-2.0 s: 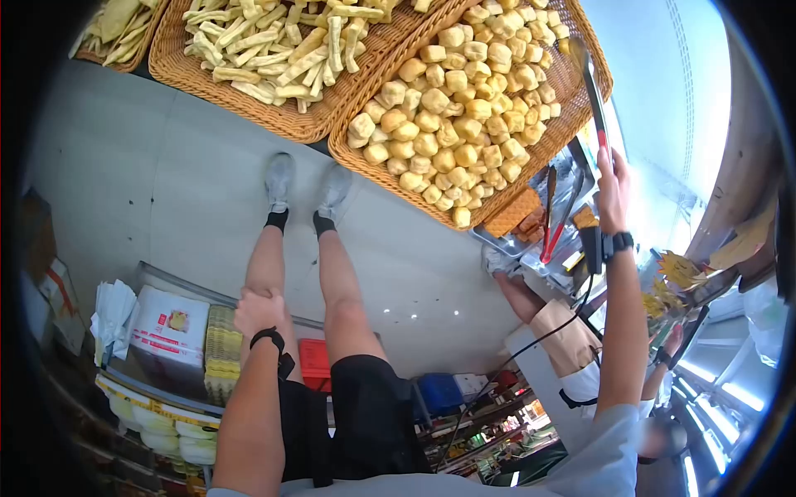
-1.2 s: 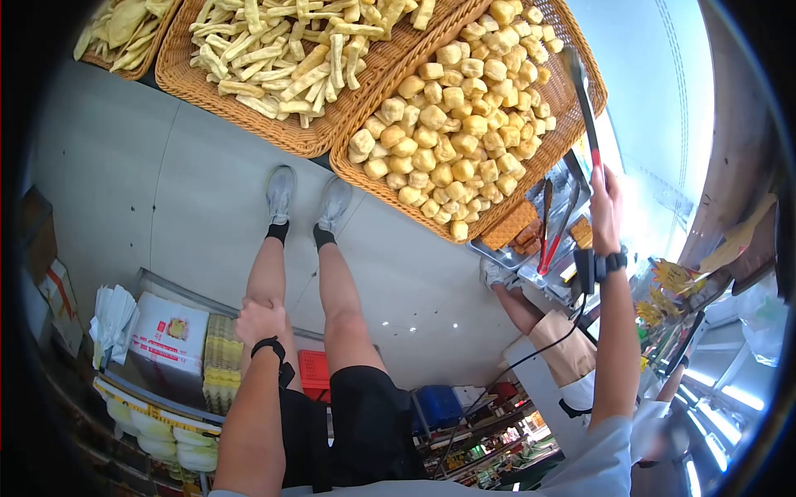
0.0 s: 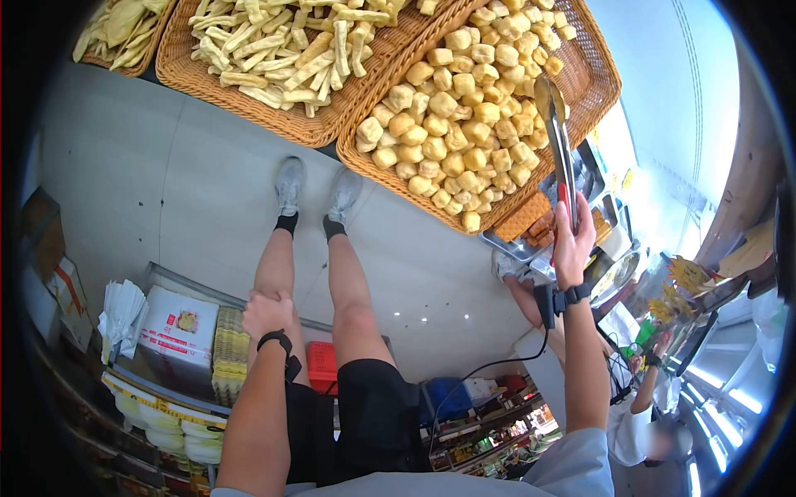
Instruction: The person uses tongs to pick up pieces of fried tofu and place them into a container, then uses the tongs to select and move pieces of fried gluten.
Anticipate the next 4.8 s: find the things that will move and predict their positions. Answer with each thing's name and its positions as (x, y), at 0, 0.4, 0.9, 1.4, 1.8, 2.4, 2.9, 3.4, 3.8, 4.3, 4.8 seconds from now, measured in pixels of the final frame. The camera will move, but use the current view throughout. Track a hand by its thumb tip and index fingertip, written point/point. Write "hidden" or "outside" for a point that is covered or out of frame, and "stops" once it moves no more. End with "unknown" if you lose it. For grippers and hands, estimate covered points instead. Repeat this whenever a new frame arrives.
metal tongs with red handle: (560, 147) (570, 143) (538, 110) (549, 168) (534, 136) (567, 98) (573, 97) (584, 110) (573, 148) (564, 82) (552, 65)
left hand: (278, 294)/(260, 302) (280, 294)/(262, 302) (277, 295)/(260, 304) (276, 294)/(259, 304) (275, 294)/(258, 302) (272, 292)/(255, 301) (270, 292)/(254, 299) (271, 291)/(255, 300) (273, 291)/(255, 300) (276, 297)/(255, 304) (245, 262)/(237, 251)
right hand: (560, 204)/(572, 192) (564, 200)/(578, 186) (541, 169)/(549, 161) (546, 226)/(563, 211) (536, 193)/(554, 179) (562, 140)/(573, 139) (573, 137)/(591, 137) (583, 161)/(590, 157) (569, 200)/(588, 189) (559, 128)/(567, 129) (546, 104)/(552, 111)

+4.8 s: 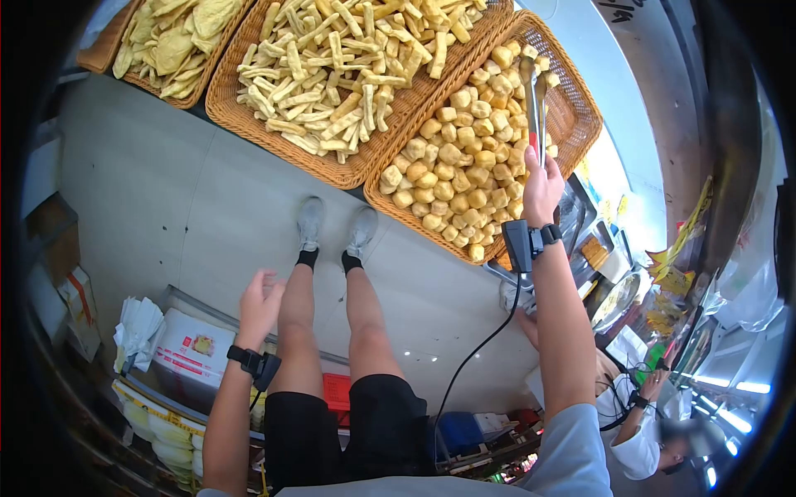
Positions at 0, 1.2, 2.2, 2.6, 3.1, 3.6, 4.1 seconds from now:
metal tongs with red handle: (536, 114) (528, 227) (563, 170) (558, 96) (557, 98) (552, 93) (556, 106)
left hand: (282, 283)/(274, 273) (518, 253)/(498, 240) (542, 205)/(521, 180) (534, 122)/(555, 70) (542, 118)/(545, 71) (535, 116)/(534, 77) (542, 121)/(537, 88)
right hand: (532, 148)/(539, 153) (501, 255)/(504, 254) (508, 260)/(550, 237) (467, 273)/(498, 255) (444, 276)/(470, 258) stops

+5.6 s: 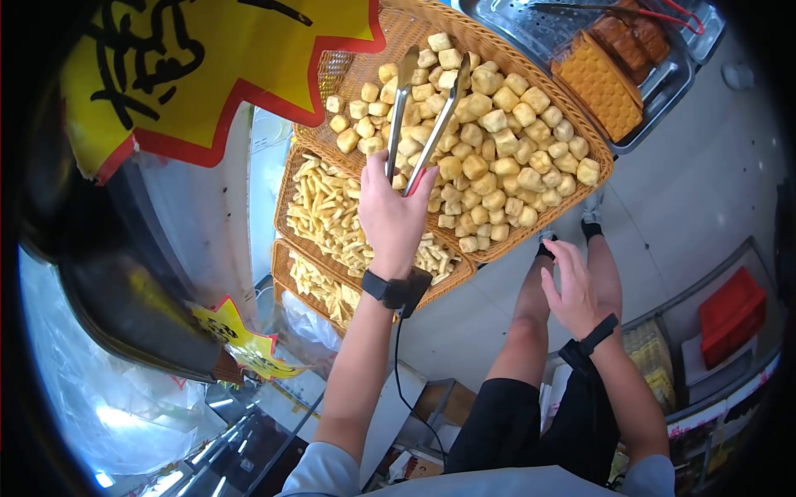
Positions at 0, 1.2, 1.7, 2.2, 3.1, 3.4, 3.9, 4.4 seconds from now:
metal tongs with red handle: (417, 124) (333, 149) (330, 155) (387, 144) (330, 174) (320, 194) (315, 191) (314, 189)
left hand: (432, 170)/(388, 158) (353, 177)/(335, 189) (352, 179)/(332, 191) (398, 187)/(370, 182) (353, 210)/(320, 206) (334, 233)/(295, 219) (318, 227)/(290, 208) (314, 225)/(292, 207)

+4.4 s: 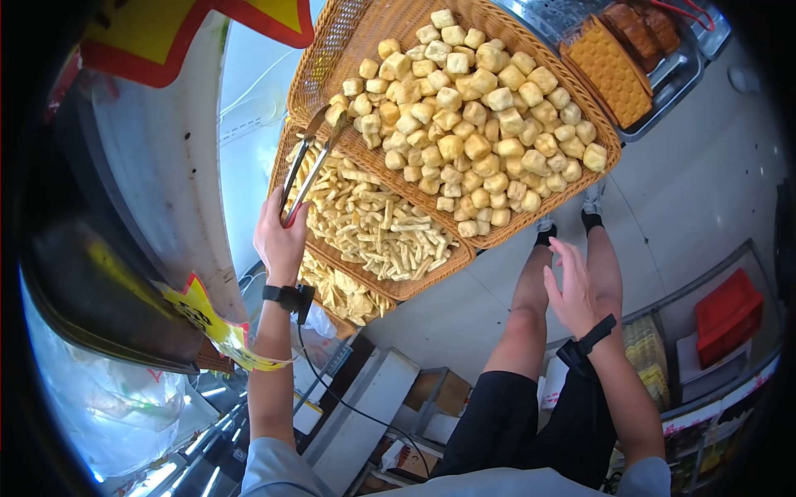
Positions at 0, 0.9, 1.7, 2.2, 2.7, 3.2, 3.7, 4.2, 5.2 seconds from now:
metal tongs with red handle: (307, 168) (399, 84) (294, 158) (299, 145) (297, 147) (379, 103) (365, 94) (332, 110) (326, 129)
large fried tofu cube: (336, 114) (461, 18) stops
golden fried tofu puff: (338, 102) (338, 102) (338, 102) (338, 102) (320, 102) (417, 44) (458, 42) stops
left hand: (306, 205)/(283, 186) (401, 129)/(359, 102) (297, 198)/(267, 178) (291, 188)/(270, 163) (291, 185)/(271, 169) (368, 151)/(339, 128) (372, 145)/(324, 119) (341, 157)/(306, 146) (329, 168)/(304, 163)

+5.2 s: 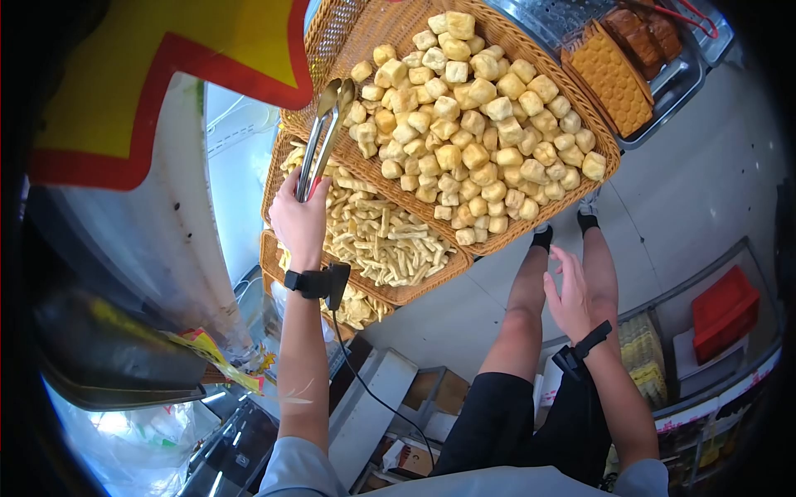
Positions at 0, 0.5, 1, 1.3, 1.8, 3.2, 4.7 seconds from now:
metal tongs with red handle: (321, 139) (316, 146) (321, 146) (322, 144) (311, 145) (335, 124) (347, 123)
left hand: (325, 180)/(299, 174) (326, 190)/(299, 180) (326, 186)/(304, 182) (324, 184)/(304, 180) (317, 185)/(296, 182) (345, 168)/(324, 167) (354, 166)/(337, 166)

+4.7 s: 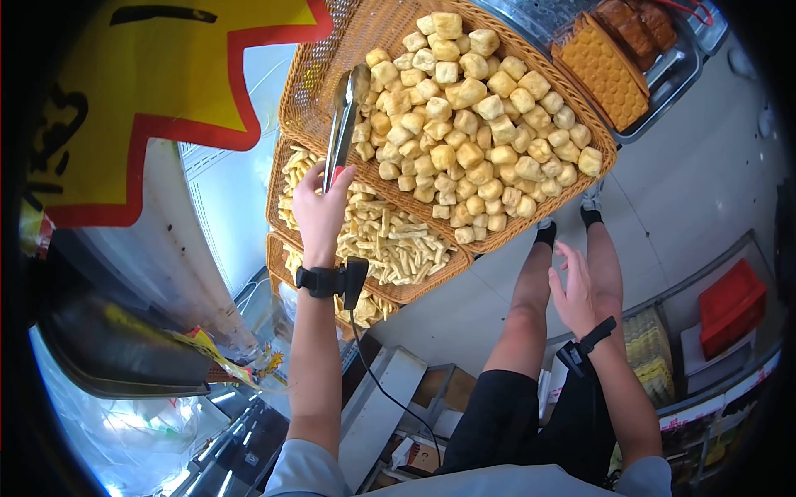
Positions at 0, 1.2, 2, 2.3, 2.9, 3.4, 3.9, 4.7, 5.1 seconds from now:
metal tongs with red handle: (342, 128) (346, 123) (452, 180) (440, 188) (345, 148) (331, 149) (328, 138) (347, 197) (334, 135)
left hand: (349, 169)/(334, 169) (367, 167)/(339, 168) (389, 201)/(502, 125) (367, 222)/(471, 131) (539, 334)/(527, 322) (563, 350)/(552, 337) (554, 348)/(544, 333) (558, 340)/(548, 325) (556, 338)/(547, 324)
right hand: (554, 273)/(559, 243) (555, 280)/(555, 253) (476, 250)/(527, 156) (453, 238)/(504, 140) (380, 141)/(340, 102) (345, 159)/(309, 129) (340, 148)/(314, 119) (367, 216)/(320, 188) (324, 148)/(311, 103)

